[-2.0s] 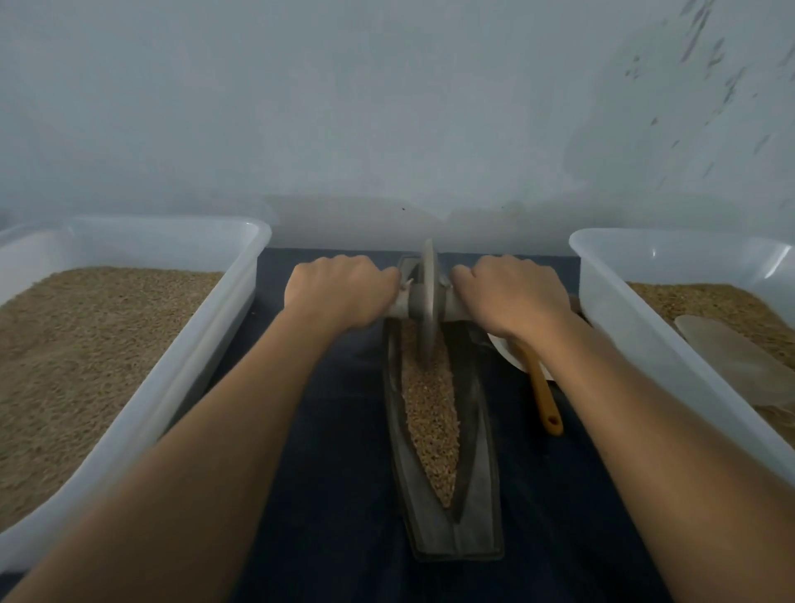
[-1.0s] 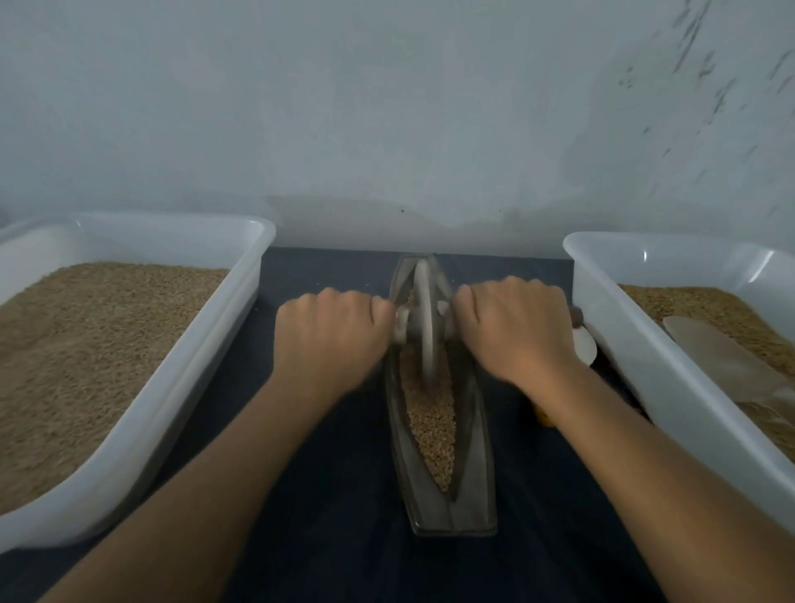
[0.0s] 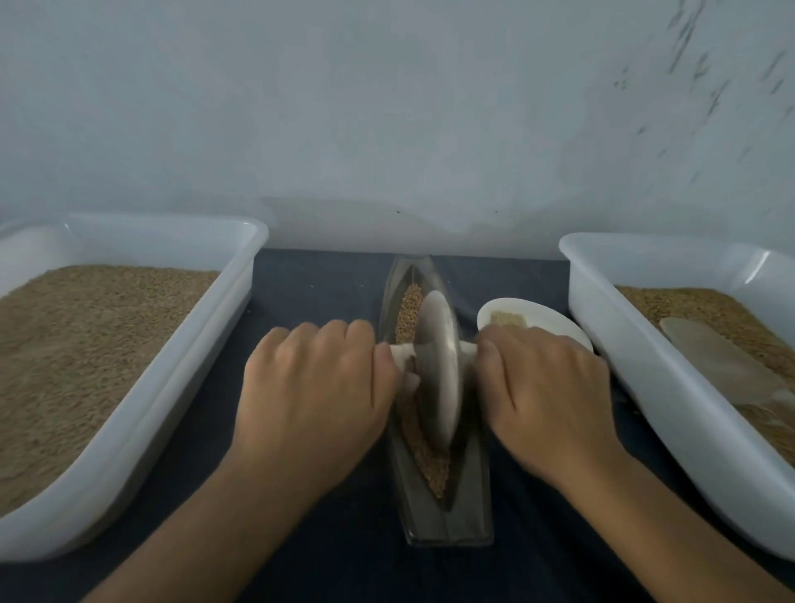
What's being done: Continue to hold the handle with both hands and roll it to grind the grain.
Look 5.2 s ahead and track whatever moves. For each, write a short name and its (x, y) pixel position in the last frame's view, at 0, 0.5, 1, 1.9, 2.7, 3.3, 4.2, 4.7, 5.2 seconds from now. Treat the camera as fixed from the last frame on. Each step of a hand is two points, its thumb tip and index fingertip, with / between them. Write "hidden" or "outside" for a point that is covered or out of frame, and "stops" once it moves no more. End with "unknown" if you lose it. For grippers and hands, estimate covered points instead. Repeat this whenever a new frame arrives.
metal grinding wheel with wrapped handle: (439, 366) (424, 295) (427, 361) (433, 348) (440, 368) (422, 322) (423, 341) (423, 295) (437, 364)
left hand: (373, 344)/(353, 375) (374, 264)/(358, 288) (370, 339)/(354, 373) (376, 317)/(352, 353) (383, 335)/(349, 384) (358, 313)/(350, 327) (361, 320)/(345, 340) (376, 260)/(352, 285) (367, 340)/(342, 381)
right hand: (490, 331)/(493, 375) (467, 264)/(470, 299) (482, 330)/(475, 337) (476, 307)/(492, 361) (487, 331)/(497, 382) (466, 284)/(481, 332) (473, 295)/(486, 344) (455, 263)/(475, 294) (480, 321)/(492, 364)

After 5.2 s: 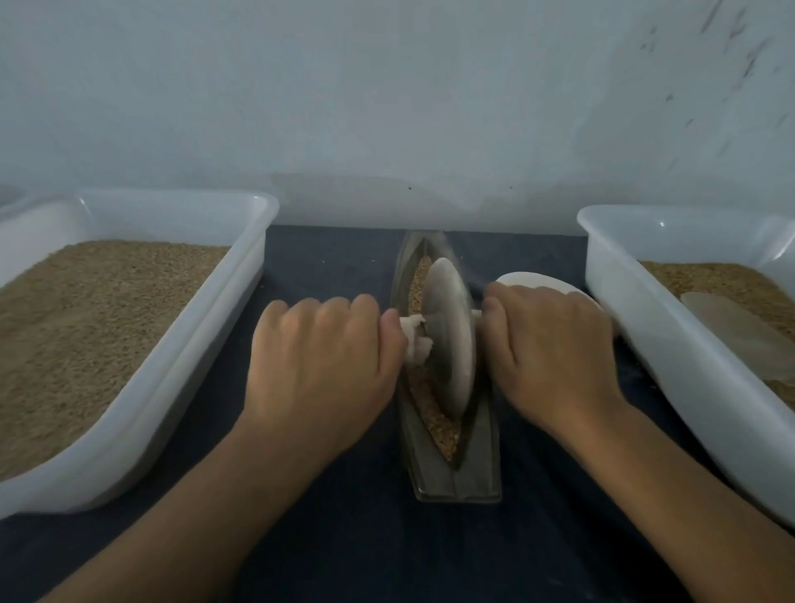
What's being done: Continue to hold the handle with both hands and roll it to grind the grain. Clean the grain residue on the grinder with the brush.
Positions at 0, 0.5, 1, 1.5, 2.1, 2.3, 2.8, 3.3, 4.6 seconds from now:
metal grinding wheel with wrapped handle: (448, 334) (433, 265) (434, 326) (436, 291) (435, 266) (431, 282) (441, 307) (440, 311) (432, 301)
left hand: (378, 310)/(353, 351) (384, 234)/(367, 251) (371, 310)/(350, 341) (374, 276)/(363, 293) (392, 231)/(370, 256) (377, 261)/(367, 272) (381, 288)/(364, 316) (381, 296)/(366, 326) (377, 265)/(360, 324)
right hand: (493, 291)/(504, 336) (462, 230)/(480, 268) (479, 279)/(495, 329) (469, 254)/(488, 293) (458, 233)/(479, 270) (465, 237)/(484, 277) (479, 267)/(495, 318) (481, 273)/(493, 318) (564, 336)/(583, 368)

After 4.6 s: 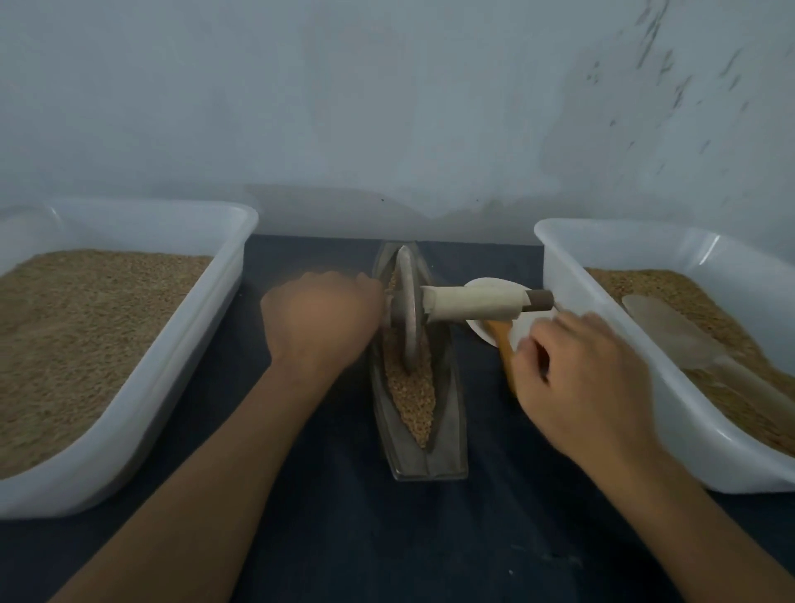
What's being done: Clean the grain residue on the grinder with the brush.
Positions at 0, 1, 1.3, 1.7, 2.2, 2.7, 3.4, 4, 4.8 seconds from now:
metal grinding wheel with wrapped handle: (406, 306) (389, 268) (361, 257) (343, 246) (355, 257) (348, 255) (350, 257) (345, 255) (340, 262)
orange-handled brush: (503, 342) (498, 288) (525, 253) (444, 322) (443, 299) (437, 322) (457, 286) (473, 250) (437, 261)
left hand: (355, 273)/(340, 328) (327, 246)/(324, 309) (294, 251)/(311, 308) (280, 255)/(303, 300) (292, 260)/(309, 310) (288, 258)/(308, 308) (288, 260)/(309, 306) (285, 261)/(309, 310) (284, 282)/(305, 310)
right hand: (522, 334)/(538, 362) (507, 293)/(517, 297) (567, 200)/(570, 211) (452, 240)/(478, 254) (451, 235)/(467, 250) (444, 249)/(459, 267) (470, 228)/(477, 249) (501, 200)/(511, 213) (456, 217)/(462, 229)

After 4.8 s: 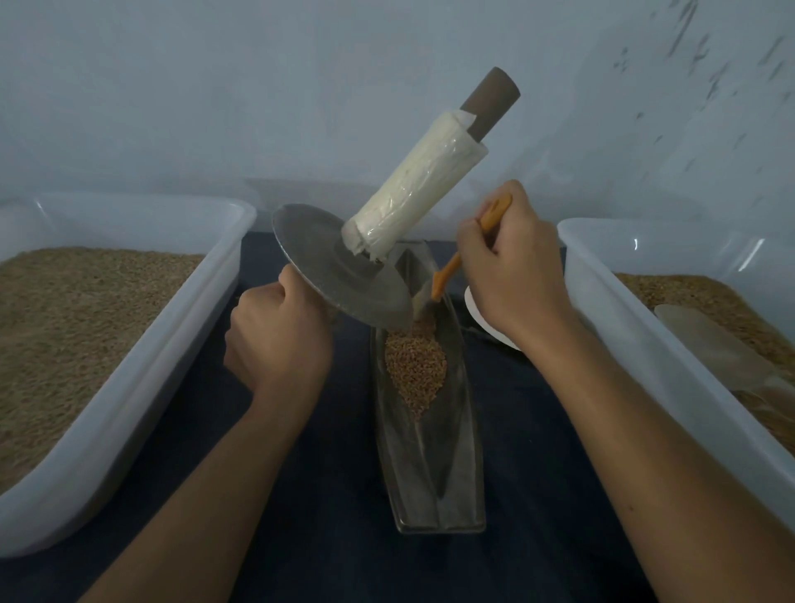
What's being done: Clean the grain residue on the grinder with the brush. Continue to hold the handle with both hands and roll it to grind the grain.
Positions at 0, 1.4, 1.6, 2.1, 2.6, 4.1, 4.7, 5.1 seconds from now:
metal grinding wheel with wrapped handle: (343, 265) (347, 266) (352, 267) (343, 267) (339, 267) (392, 296) (426, 325) (427, 346)
orange-handled brush: (451, 266) (450, 280) (465, 292) (469, 266) (457, 272) (518, 288) stops
left hand: (280, 286)/(303, 319) (279, 278)/(303, 324) (280, 277)/(303, 325) (274, 275)/(297, 323) (271, 277)/(295, 323) (323, 262)/(320, 332) (361, 279)/(342, 342) (365, 300)/(349, 355)
right hand: (473, 217)/(481, 230) (459, 238)/(471, 250) (481, 241)/(492, 257) (488, 215)/(499, 231) (473, 227)/(483, 243) (557, 337)/(538, 296) (484, 286)/(496, 330) (498, 311)/(494, 348)

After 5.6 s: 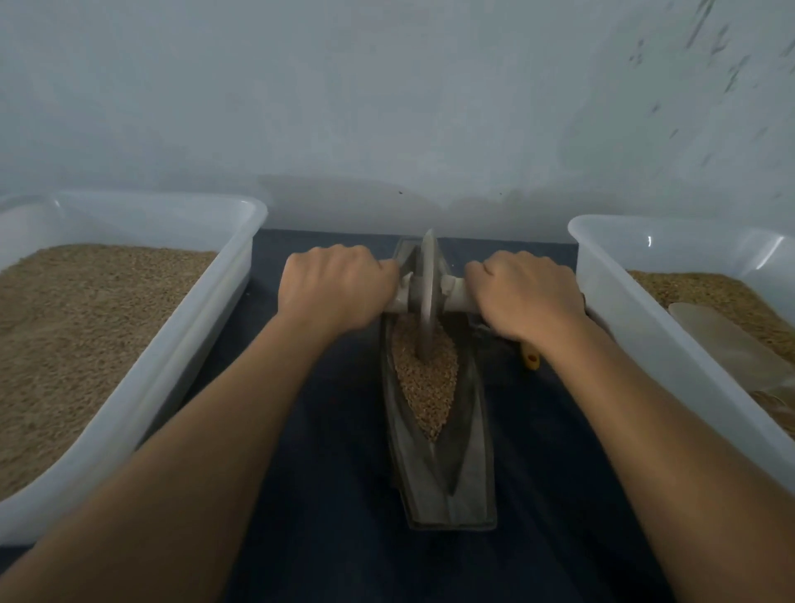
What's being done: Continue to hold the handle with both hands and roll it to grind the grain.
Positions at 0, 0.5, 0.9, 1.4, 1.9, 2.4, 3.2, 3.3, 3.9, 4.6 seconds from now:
metal grinding wheel with wrapped handle: (427, 292) (436, 344) (428, 312) (425, 301) (427, 326) (435, 347) (431, 341) (433, 322) (421, 279) (427, 315)
left hand: (367, 260)/(364, 276) (363, 302)/(350, 348) (371, 275)/(360, 300) (369, 285)/(367, 295) (361, 319)/(352, 337) (360, 322)/(355, 363) (367, 308)/(356, 362) (373, 283)/(353, 345) (387, 257)/(365, 292) (374, 314)/(357, 319)
right hand: (481, 264)/(497, 297) (499, 309)/(507, 350) (487, 274)/(502, 315) (480, 263)/(495, 304) (489, 273)/(506, 327) (499, 305)/(504, 352) (496, 293)/(502, 344) (493, 276)/(504, 328) (463, 260)/(474, 292) (480, 275)/(499, 315)

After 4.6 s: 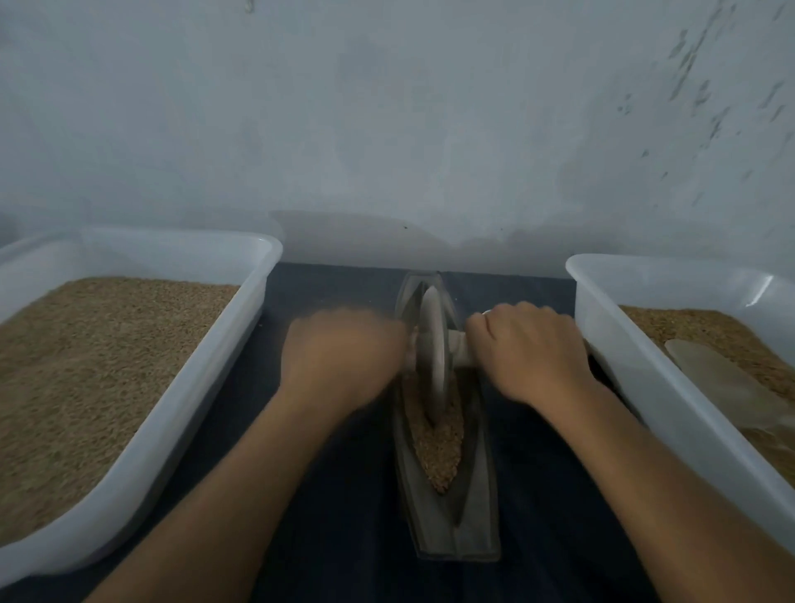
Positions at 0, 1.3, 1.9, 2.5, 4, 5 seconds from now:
metal grinding wheel with wrapped handle: (432, 349) (434, 324) (432, 333) (445, 381) (422, 315) (428, 328)
left hand: (382, 347)/(366, 353) (391, 301)/(374, 315) (386, 312)/(372, 318) (368, 352)/(362, 393) (375, 304)/(370, 315) (388, 313)/(372, 318)
right hand: (483, 312)/(501, 351) (480, 322)/(487, 326) (478, 303)/(490, 326) (503, 351)/(513, 395) (468, 305)/(472, 309) (469, 293)/(484, 320)

